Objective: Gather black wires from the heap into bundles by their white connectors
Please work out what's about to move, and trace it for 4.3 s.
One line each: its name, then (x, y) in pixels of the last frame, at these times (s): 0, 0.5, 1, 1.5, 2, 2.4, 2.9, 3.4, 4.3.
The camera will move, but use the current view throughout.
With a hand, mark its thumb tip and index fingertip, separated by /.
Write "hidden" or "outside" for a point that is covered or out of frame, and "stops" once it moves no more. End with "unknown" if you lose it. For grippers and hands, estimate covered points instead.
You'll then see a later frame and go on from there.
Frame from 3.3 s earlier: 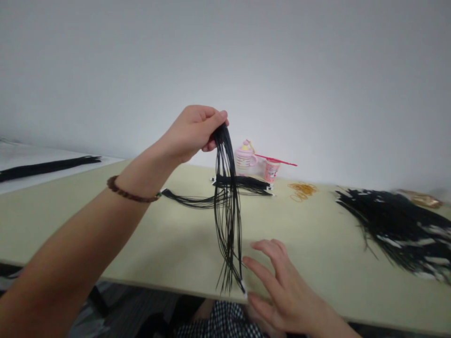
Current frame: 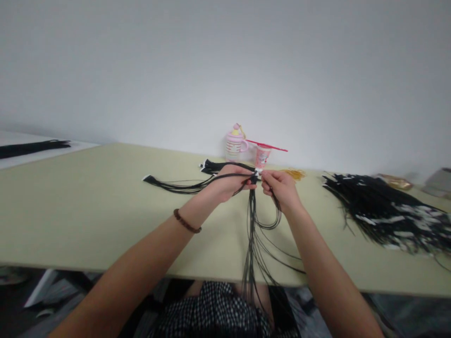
black wire bundle with white connectors: (253, 190) (250, 198) (248, 199) (248, 198) (249, 197) (247, 195) (243, 198) (242, 199) (239, 201)
left hand: (255, 178)/(257, 179) (254, 180)/(254, 180) (251, 182)/(250, 184) (253, 180)/(249, 185) (251, 182)/(252, 184) (249, 178)/(250, 177) (247, 183)/(243, 184) (249, 184)/(247, 189) (246, 186)/(246, 188)
right hand: (262, 173)/(262, 177) (253, 181)/(258, 188) (251, 184)/(251, 188) (250, 181)/(248, 181) (251, 180)/(248, 178) (254, 177)/(252, 177) (252, 184)/(255, 186) (249, 185)/(250, 185) (247, 187)/(246, 188)

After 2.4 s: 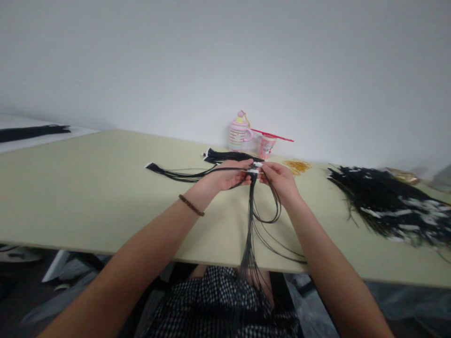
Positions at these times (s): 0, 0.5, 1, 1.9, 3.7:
black wire bundle with white connectors: (252, 184) (248, 187) (247, 188) (243, 189) (254, 187)
left hand: (254, 166)/(256, 165) (252, 172)/(248, 172) (255, 173)/(252, 178) (251, 175)/(251, 177) (259, 174)/(261, 178)
right hand: (260, 165)/(258, 166) (257, 173)/(260, 175) (254, 174)/(255, 174) (253, 176)/(251, 177) (255, 191)/(248, 189)

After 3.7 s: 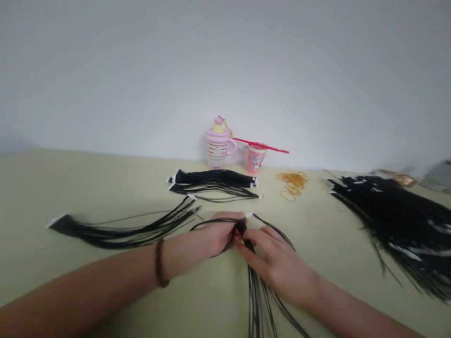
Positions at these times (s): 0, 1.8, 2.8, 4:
black wire bundle with white connectors: (245, 240) (230, 228) (235, 231) (235, 232)
left hand: (251, 213)/(255, 218) (238, 215)/(237, 217) (240, 213)/(238, 226) (239, 218)/(239, 223)
right hand: (248, 257)/(237, 249) (237, 257)/(237, 274) (242, 232)/(244, 232) (251, 243)/(247, 244)

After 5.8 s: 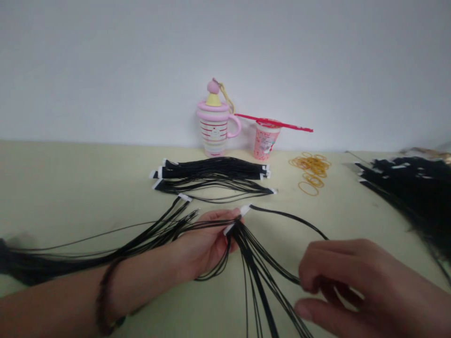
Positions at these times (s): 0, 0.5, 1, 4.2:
black wire bundle with white connectors: (241, 235) (241, 239) (244, 236) (262, 261)
left hand: (245, 217)/(243, 216) (245, 218)/(244, 225) (246, 211)/(245, 221) (269, 237)/(267, 245)
right hand: (300, 301)/(309, 305) (278, 280)/(280, 305) (272, 263)/(276, 289) (321, 271)/(328, 289)

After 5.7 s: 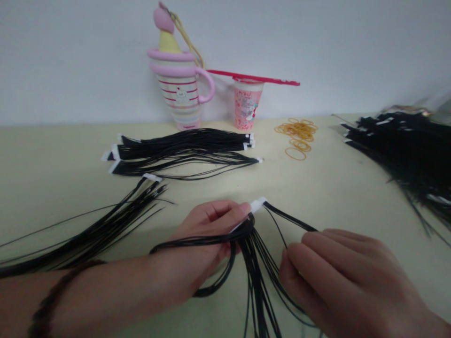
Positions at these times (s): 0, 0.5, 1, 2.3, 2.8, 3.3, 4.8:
black wire bundle with white connectors: (248, 238) (251, 246) (252, 250) (250, 247) (253, 249) (251, 245) (253, 266)
left hand: (253, 207)/(251, 223) (261, 212)/(254, 233) (263, 217)/(258, 235) (259, 214)/(258, 232) (263, 215)/(258, 233) (263, 213)/(252, 231) (268, 232)/(269, 231)
right hand: (287, 261)/(305, 290) (284, 241)/(285, 248) (277, 239)/(281, 250) (279, 235)/(280, 250) (278, 235)/(278, 249) (271, 229)/(268, 240) (281, 280)/(263, 274)

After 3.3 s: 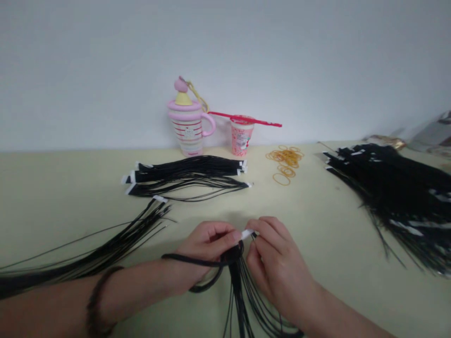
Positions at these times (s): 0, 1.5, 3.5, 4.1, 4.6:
black wire bundle with white connectors: (235, 259) (232, 274) (231, 268) (221, 260) (230, 266)
left hand: (245, 233)/(237, 248) (245, 249)/(247, 248) (237, 230)/(234, 235) (234, 234)/(231, 236) (244, 242)/(241, 251)
right hand: (251, 247)/(249, 256) (251, 285)/(238, 279) (304, 257)/(305, 294) (280, 241)/(274, 250) (268, 259)/(269, 270)

